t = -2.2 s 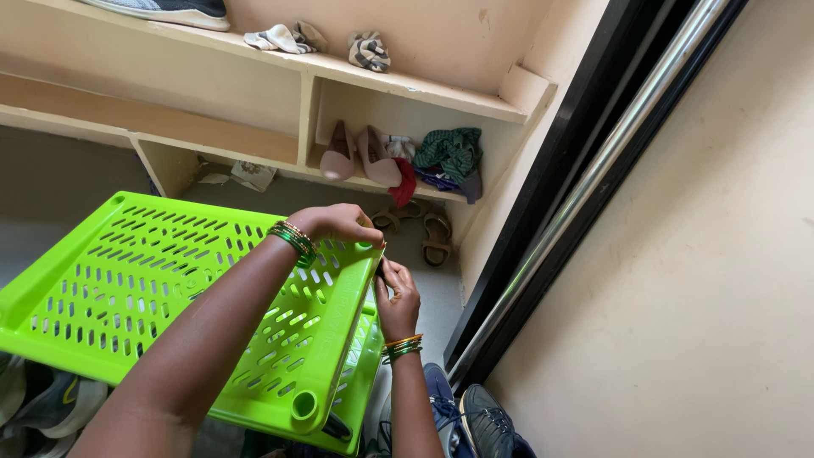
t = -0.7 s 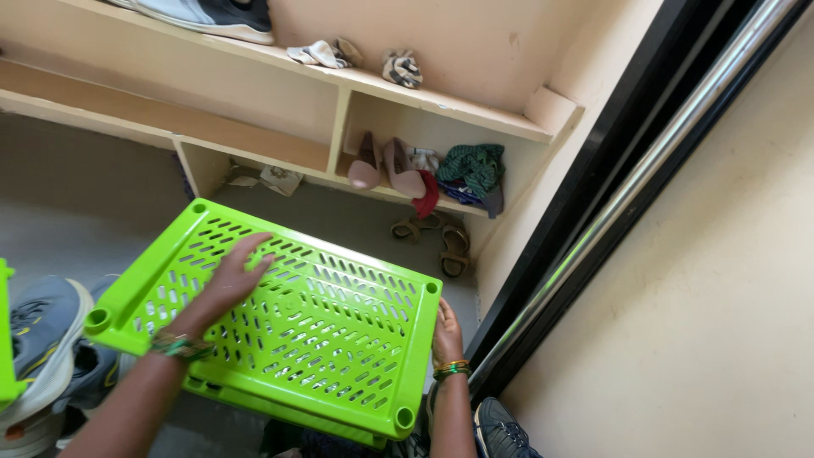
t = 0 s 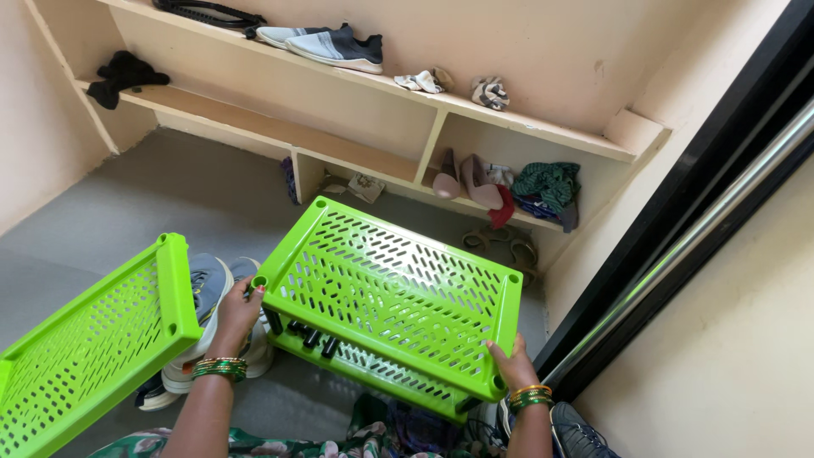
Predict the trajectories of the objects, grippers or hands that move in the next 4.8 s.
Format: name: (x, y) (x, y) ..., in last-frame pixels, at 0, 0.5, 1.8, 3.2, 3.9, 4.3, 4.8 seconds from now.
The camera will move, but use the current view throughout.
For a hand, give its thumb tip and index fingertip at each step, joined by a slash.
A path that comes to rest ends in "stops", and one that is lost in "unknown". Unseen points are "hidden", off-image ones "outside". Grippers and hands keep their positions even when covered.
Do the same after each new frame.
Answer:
green two-tier plastic shoe rack: (392, 293) (402, 282) (422, 272) (414, 270) (406, 274) (402, 268) (404, 264)
purple patterned cloth: (420, 426) (420, 426) (420, 426) (420, 426) (437, 385) (446, 373) (424, 389)
left hand: (263, 286)/(254, 275) (278, 289)/(262, 288) (295, 297)/(313, 307) (302, 314)/(311, 324) (307, 297)/(309, 308) (303, 290)/(302, 305) (296, 275)/(295, 292)
right hand: (488, 339)/(504, 325) (504, 330)/(530, 339) (446, 315)/(448, 323) (327, 323)/(321, 329) (447, 370)/(451, 365) (417, 382)/(430, 364) (407, 414)/(426, 412)

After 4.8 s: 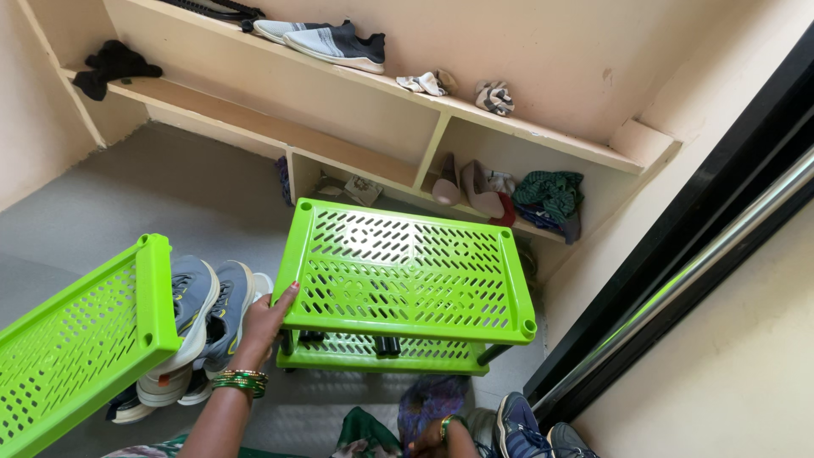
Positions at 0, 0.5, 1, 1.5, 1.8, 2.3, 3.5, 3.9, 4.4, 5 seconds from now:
green two-tier plastic shoe rack: (407, 274) (416, 269) (414, 267) (405, 269) (393, 270) (401, 286) (403, 280) (413, 283) (436, 285) (409, 296)
purple patterned cloth: (430, 405) (426, 399) (412, 445) stops
left hand: (295, 287)/(293, 304) (309, 277)/(302, 288) (302, 277)/(301, 285) (296, 294)/(297, 302) (308, 319)/(303, 327) (359, 315)/(348, 278) (355, 328)/(337, 319) (398, 350)/(377, 335) (380, 355)/(376, 348) (323, 310)/(328, 295)
right hand: (411, 429)/(430, 426) (409, 418)/(429, 407) (406, 422)/(412, 400) (435, 314)/(421, 313) (413, 317)/(422, 310) (416, 337)/(446, 314) (460, 329)/(462, 312) (412, 308)/(434, 282) (417, 331)/(394, 290) (443, 354)/(417, 316)

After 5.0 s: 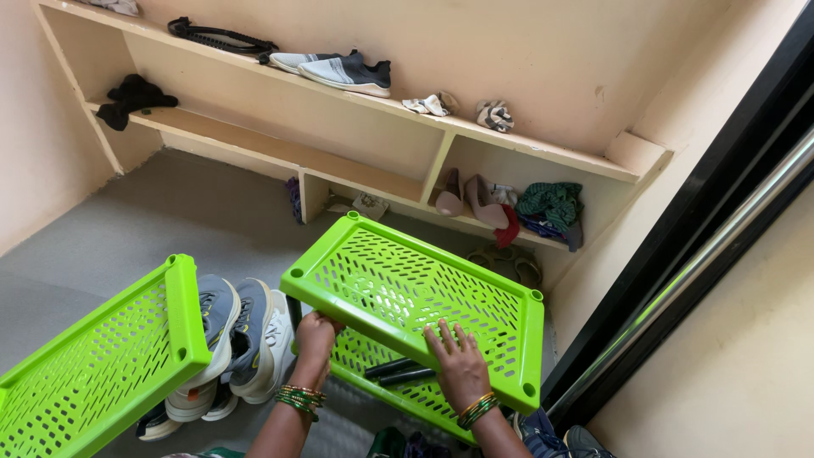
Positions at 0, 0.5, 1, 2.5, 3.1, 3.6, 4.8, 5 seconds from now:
green two-tier plastic shoe rack: (417, 305) (436, 292) (434, 297) (432, 296) (435, 288) (434, 292) (425, 303) (423, 305)
left hand: (334, 321)/(339, 307) (314, 305)/(294, 290) (316, 294)/(316, 281) (310, 298)/(306, 293) (311, 308)/(307, 295) (304, 303)/(303, 296) (290, 298)/(304, 310) (292, 303)/(268, 319)
right hand: (452, 361)/(426, 325) (464, 345)/(444, 299) (446, 354)/(434, 304) (549, 375)/(569, 342) (548, 372)/(564, 341) (532, 373)/(562, 352) (547, 366)/(535, 377) (547, 368)/(537, 378)

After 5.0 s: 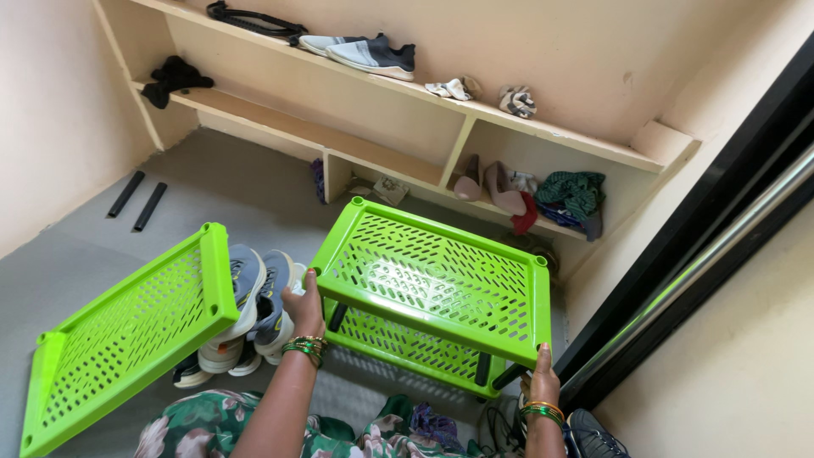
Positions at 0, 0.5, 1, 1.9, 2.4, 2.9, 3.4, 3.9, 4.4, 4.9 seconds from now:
left hand: (311, 271)/(289, 285) (335, 287)/(318, 276) (330, 284)/(306, 284) (324, 280)/(317, 276) (306, 271)/(309, 282) (401, 308)/(374, 310) (402, 310)/(385, 313) (391, 308)/(321, 299) (380, 319)/(407, 297) (381, 323)/(406, 299)
right hand: (547, 344)/(538, 355) (554, 350)/(543, 355) (548, 347)/(539, 355) (541, 348)/(528, 353) (547, 348)/(538, 351) (506, 347)/(515, 352) (508, 343)/(516, 341) (491, 349)/(556, 351) (453, 340)/(453, 314) (456, 342)/(455, 318)

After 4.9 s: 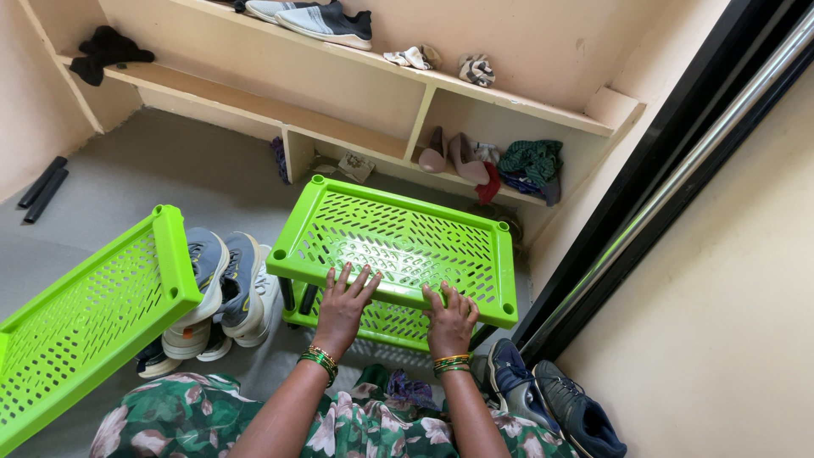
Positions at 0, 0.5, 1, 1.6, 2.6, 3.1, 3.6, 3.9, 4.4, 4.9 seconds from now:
left hand: (355, 298)/(378, 273) (331, 279)/(273, 250) (302, 257)/(260, 258) (298, 259)/(279, 261) (445, 299)/(421, 312) (460, 295)/(467, 298) (437, 301)/(380, 305) (367, 301)/(356, 254) (359, 310)/(359, 265) (352, 337)/(343, 297)
right hand: (429, 311)/(427, 288) (457, 323)/(487, 290) (497, 303)/(499, 309) (499, 304)/(502, 306) (506, 310)/(499, 311) (504, 304)/(489, 304) (491, 305)/(524, 300) (421, 310)/(427, 274) (418, 320)/(417, 288) (350, 336)/(352, 298)

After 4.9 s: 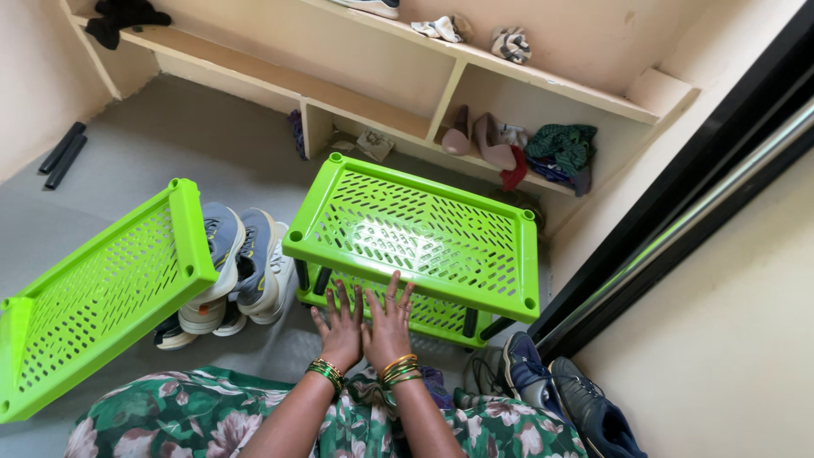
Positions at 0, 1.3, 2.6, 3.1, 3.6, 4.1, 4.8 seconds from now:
black plastic tube: (322, 281) hidden (365, 310) (345, 332) (351, 324) (371, 287) (443, 272)
left hand: (365, 326)/(357, 285) (339, 290)/(337, 283) (364, 330)/(355, 338) (333, 392)/(331, 382) (337, 377)/(343, 365) (335, 303)/(336, 287) (357, 285)/(378, 256)
right hand: (364, 327)/(367, 288) (356, 329)/(352, 308) (366, 297)/(364, 299) (339, 324)/(345, 321) (346, 310)/(353, 300) (364, 290)/(377, 271) (431, 273)/(445, 259)

